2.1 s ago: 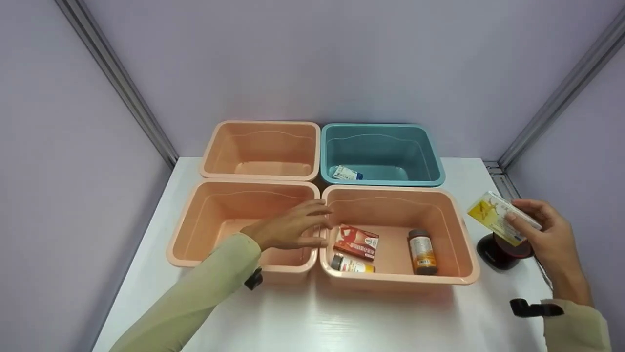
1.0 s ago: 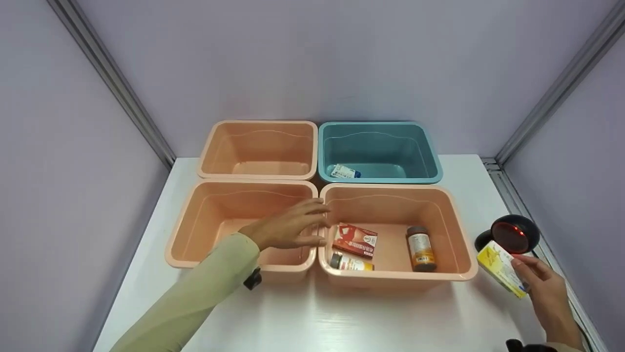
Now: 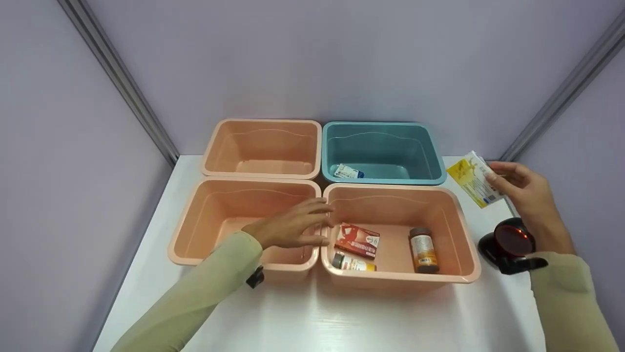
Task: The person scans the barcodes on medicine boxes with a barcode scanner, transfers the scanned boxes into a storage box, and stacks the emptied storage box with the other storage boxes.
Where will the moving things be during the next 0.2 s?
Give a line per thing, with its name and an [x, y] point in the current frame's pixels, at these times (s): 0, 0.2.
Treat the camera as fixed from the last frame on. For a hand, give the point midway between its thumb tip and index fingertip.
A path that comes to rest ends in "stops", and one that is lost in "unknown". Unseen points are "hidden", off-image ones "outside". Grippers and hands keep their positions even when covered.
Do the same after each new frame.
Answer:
yellow and white medicine box: [476, 179] [455, 159]
right hand: [485, 172] [468, 156]

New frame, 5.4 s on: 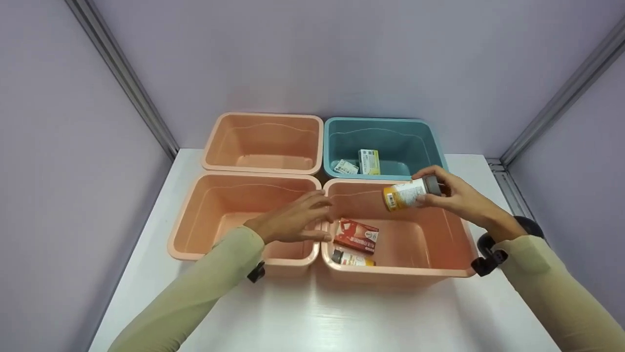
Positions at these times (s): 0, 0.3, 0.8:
large bottle with orange and white label and gray cap: [410, 193] [415, 193] [423, 187]

